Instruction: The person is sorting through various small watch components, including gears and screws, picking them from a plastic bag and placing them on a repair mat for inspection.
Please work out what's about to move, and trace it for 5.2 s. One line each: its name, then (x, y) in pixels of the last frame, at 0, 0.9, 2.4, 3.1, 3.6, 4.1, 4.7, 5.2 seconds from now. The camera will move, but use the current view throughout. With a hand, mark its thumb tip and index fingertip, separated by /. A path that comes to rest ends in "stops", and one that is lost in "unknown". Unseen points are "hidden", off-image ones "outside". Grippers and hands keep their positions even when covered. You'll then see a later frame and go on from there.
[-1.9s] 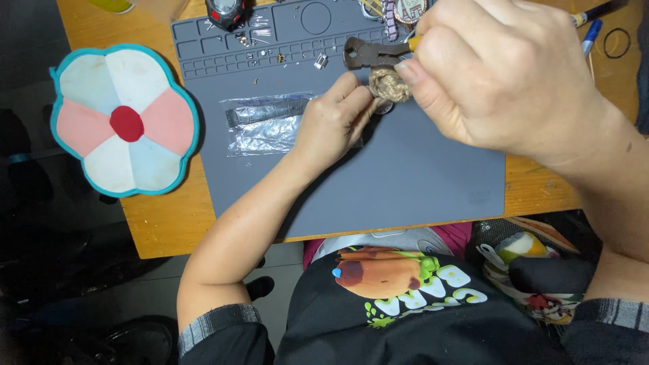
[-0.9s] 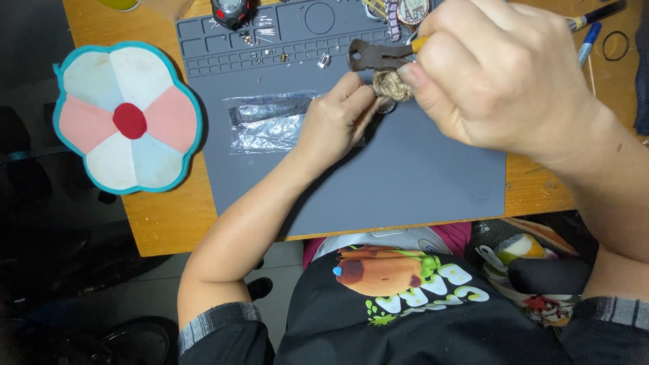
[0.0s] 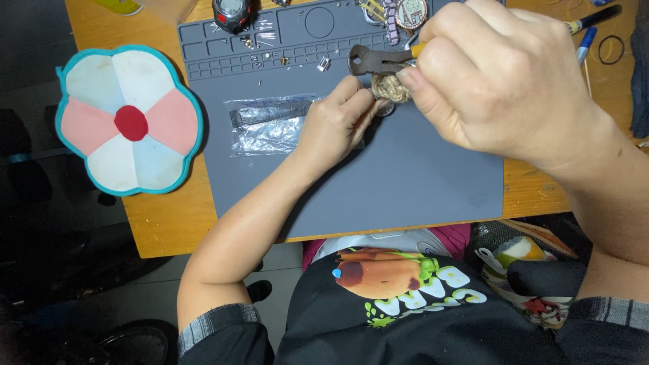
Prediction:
yellow-handled cutting pliers: (401, 57) (404, 49) (522, 169) (528, 162) (534, 156) stops
twine-wrapped awl: (388, 88) (390, 86) (329, 51) (454, 93) (425, 118) (425, 112) (392, 114) (405, 123)
small metal watch clasp: hidden hidden (364, 124) (375, 119) (376, 112) (375, 110) (364, 103) (369, 102)
left hand: (382, 104)/(366, 109) (380, 103)/(362, 110) (361, 100)/(371, 119) (366, 106)/(384, 116) (366, 113)/(388, 101) (364, 110)/(385, 101) (359, 106)/(370, 99) (363, 105)/(372, 101)
right hand: (410, 62)/(454, 69) (414, 56)/(455, 63) (506, 180)/(536, 176) (452, 94)/(454, 86) (421, 124)/(430, 107) (419, 118)/(428, 100) (403, 124)/(377, 91) (403, 123)/(376, 94)

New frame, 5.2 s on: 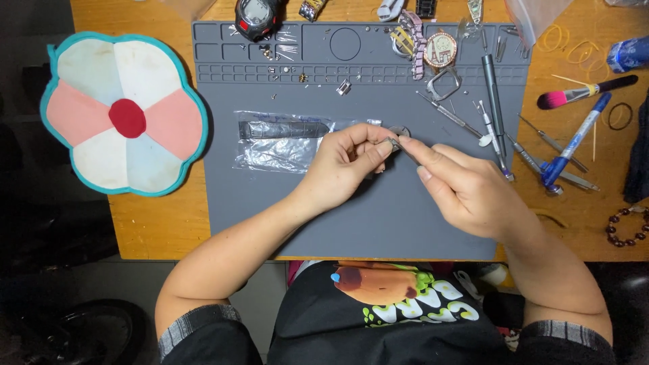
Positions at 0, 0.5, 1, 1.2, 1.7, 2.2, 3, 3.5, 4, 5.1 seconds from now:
twine-wrapped awl: (430, 173) (440, 184) (433, 191) (426, 180) (432, 187) (455, 169) (410, 149) (405, 150) (401, 151) (454, 164)
small metal watch clasp: (393, 144) (392, 144) (392, 148) (393, 149) (392, 142) (381, 123) (394, 143) (394, 145) (391, 146) (389, 125)
left hand: (388, 147)/(396, 143) (387, 145)/(394, 139) (387, 145)/(398, 143) (387, 146)/(398, 144) (392, 149)/(397, 125) (381, 128)/(389, 114) (390, 141)/(405, 143) (389, 144)/(403, 144) (389, 146)/(403, 146) (370, 142)/(393, 105)
right hand: (426, 172)/(404, 139) (427, 168)/(410, 164) (422, 176)/(409, 164) (414, 178)/(411, 157) (426, 170)/(408, 160) (436, 165)/(436, 143) (427, 164)/(418, 152) (424, 164)/(414, 151) (415, 170)/(410, 151) (620, 259)/(579, 280)

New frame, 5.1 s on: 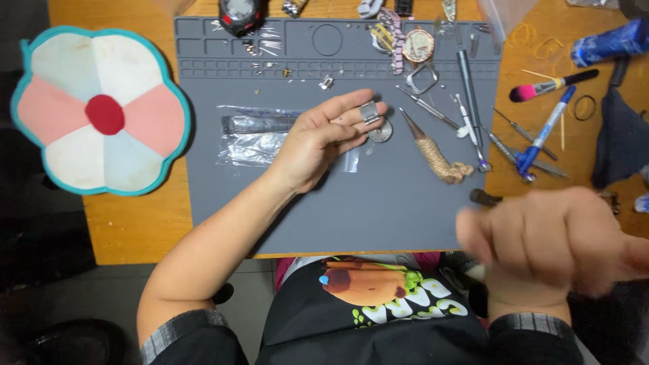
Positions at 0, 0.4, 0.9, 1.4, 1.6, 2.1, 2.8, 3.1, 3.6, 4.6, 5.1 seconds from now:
small metal watch clasp: (369, 113) (372, 112) (366, 116) (367, 118) (376, 135) (416, 146) (413, 148) hidden hidden hidden hidden
clear plastic zip bag: (272, 138) (272, 138) (272, 138) (272, 138) (272, 138) (272, 138) (272, 134) (290, 146) (302, 159) (343, 122) (343, 123)
left hand: (352, 130)/(372, 94) (355, 139)/(373, 94) (361, 131)/(366, 99) (368, 128)/(363, 111) (369, 138)/(365, 137) (393, 170)/(403, 159) (357, 172)/(367, 118) (341, 146)/(337, 131) (343, 162)/(345, 147) (394, 165)/(363, 168) (390, 155)/(373, 168)
right hand: (585, 220)/(550, 248) outside outside outside outside/(526, 328) (416, 150)/(421, 135) (417, 151)/(414, 143) (415, 136)/(406, 129) (377, 151)/(383, 135) (380, 160)/(388, 167) (376, 181)/(394, 184)

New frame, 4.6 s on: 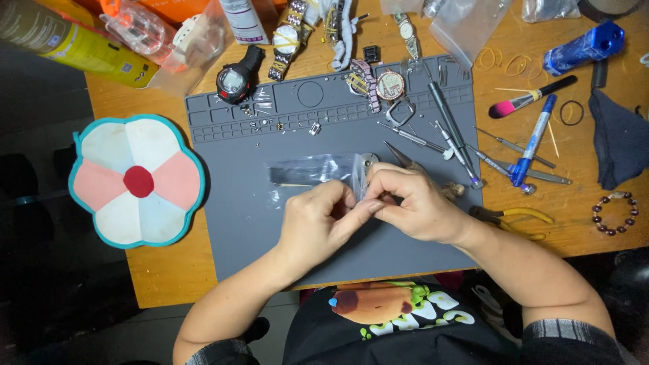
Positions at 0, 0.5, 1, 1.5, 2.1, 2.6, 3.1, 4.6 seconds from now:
clear plastic zip bag: (319, 174) (318, 176) (325, 184) (373, 219) (233, 205) (253, 170) (300, 233) (255, 203)
slim silver wristwatch: (406, 30) (406, 30) (406, 30) (406, 30) (406, 30) (396, 27) (358, 127) hidden
left hand: (370, 206)/(345, 211) (363, 199)/(351, 211) (368, 214)/(353, 229) (383, 211)/(385, 170) (265, 206)/(194, 124) (286, 164)/(223, 93) (316, 249)/(359, 186) (279, 181)/(295, 133)
right hand: (359, 202)/(367, 207) (355, 222)/(373, 223) (367, 189)/(380, 183) (378, 186)/(378, 188) (449, 91)/(476, 123) (400, 40)/(422, 34) (385, 91)/(369, 88) (374, 73)/(368, 83)

